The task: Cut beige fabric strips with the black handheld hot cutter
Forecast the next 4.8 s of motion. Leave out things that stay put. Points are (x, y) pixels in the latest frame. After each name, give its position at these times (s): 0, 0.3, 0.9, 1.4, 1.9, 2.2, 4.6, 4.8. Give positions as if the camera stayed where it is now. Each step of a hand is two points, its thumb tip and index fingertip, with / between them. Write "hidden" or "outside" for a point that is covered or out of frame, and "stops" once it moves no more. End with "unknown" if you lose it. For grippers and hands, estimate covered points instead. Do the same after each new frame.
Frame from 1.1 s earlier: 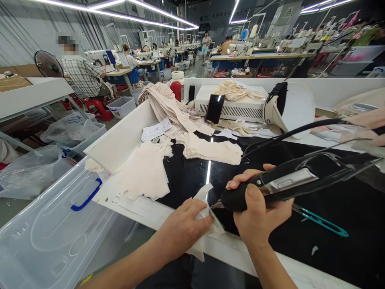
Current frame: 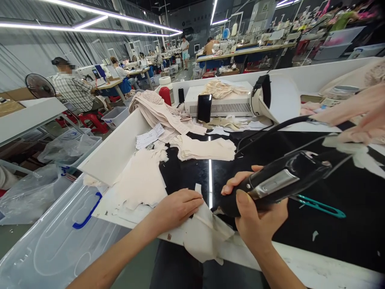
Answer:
black handheld hot cutter: (274, 184) (273, 184) (273, 184) (274, 183) (275, 180) (262, 175) hidden hidden
left hand: (199, 208)/(205, 204) (199, 213)/(203, 208) (200, 223)/(207, 211) (202, 226)/(208, 213) (204, 227)/(208, 213) (205, 228)/(208, 213) unknown
right hand: (232, 185)/(254, 169) (228, 186)/(252, 172) (229, 185)/(254, 171) (230, 186)/(253, 171) (235, 181)/(255, 167) (228, 178)/(247, 166) unknown

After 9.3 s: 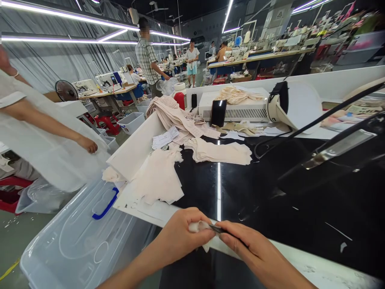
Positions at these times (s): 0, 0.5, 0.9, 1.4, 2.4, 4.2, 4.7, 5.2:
beige fabric piece: (201, 230) (202, 233) (202, 232) (203, 232) (203, 233) (215, 219) (189, 211) (207, 148)
teal thread snips: (224, 233) (224, 234) (225, 233) (225, 234) (223, 233) (306, 200) (306, 200) hidden
left hand: (213, 233)/(214, 234) (214, 235)/(216, 238) (216, 234)/(216, 236) (218, 239)/(216, 239) (219, 238)/(216, 240) (217, 218)/(219, 218) (186, 203)/(184, 204) (194, 133)/(191, 135)
right hand: (217, 229)/(207, 229) (217, 231)/(218, 248) (218, 232)/(212, 238) (217, 232)/(215, 248) (215, 230)/(215, 247) unknown

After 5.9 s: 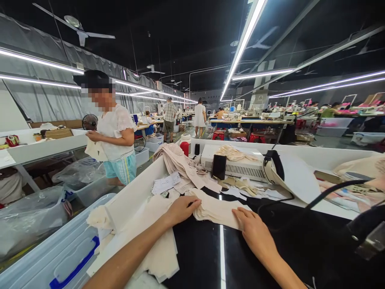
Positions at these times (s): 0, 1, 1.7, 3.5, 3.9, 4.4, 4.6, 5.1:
black handheld hot cutter: (368, 242) (368, 242) (368, 242) (368, 242) (368, 242) (368, 242) (383, 265) (374, 266)
beige fabric piece: hidden hidden (163, 239) outside (214, 288) (207, 268) (204, 257) (198, 257)
left hand: (200, 201)/(201, 208) (218, 207)/(214, 194) (160, 214)/(157, 217) (219, 263)/(213, 277) outside outside outside outside
right hand: (249, 224)/(233, 210) (232, 221)/(227, 205) (231, 218)/(230, 208) outside outside outside/(347, 264) (284, 257)/(326, 215) (268, 227)/(310, 200)

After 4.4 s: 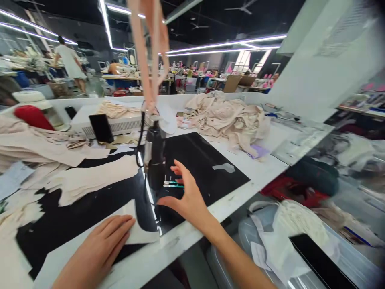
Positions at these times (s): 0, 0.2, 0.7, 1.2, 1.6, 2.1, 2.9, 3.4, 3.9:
black handheld hot cutter: (155, 157) (159, 159) (146, 165) (142, 159) (152, 157) (149, 158) stops
beige fabric piece: (111, 233) (109, 226) (96, 235) (132, 233) (135, 235) stops
left hand: (127, 236)/(137, 223) (121, 237)/(136, 224) (135, 228)/(142, 217) (152, 220)/(154, 213) stops
right hand: (156, 198)/(172, 163) (130, 189)/(158, 142) (107, 177)/(141, 136) (136, 165)/(152, 155) (145, 163)/(157, 147) (144, 165)/(154, 149) stops

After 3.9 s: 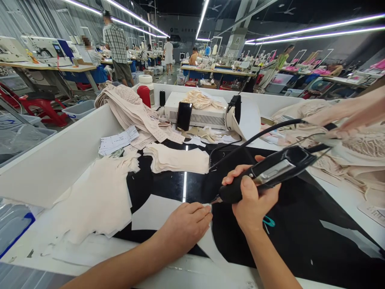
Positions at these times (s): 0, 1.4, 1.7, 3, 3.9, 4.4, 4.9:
black handheld hot cutter: (269, 173) (258, 177) (261, 178) (284, 193) (281, 197) (285, 199) (269, 184)
beige fabric piece: (180, 220) (170, 197) (164, 202) (171, 209) stops
left hand: (209, 221)/(212, 216) (174, 203)/(191, 200) (185, 232)/(191, 220) (207, 237)/(207, 223) (206, 235)/(208, 223) (196, 228)/(201, 219) (199, 229)/(203, 219)
right hand: (240, 172)/(257, 159) (243, 187)/(261, 179) (244, 189)/(260, 183) (251, 192)/(273, 184) (248, 195)/(270, 181) (249, 197)/(271, 183) (239, 185)/(256, 171)

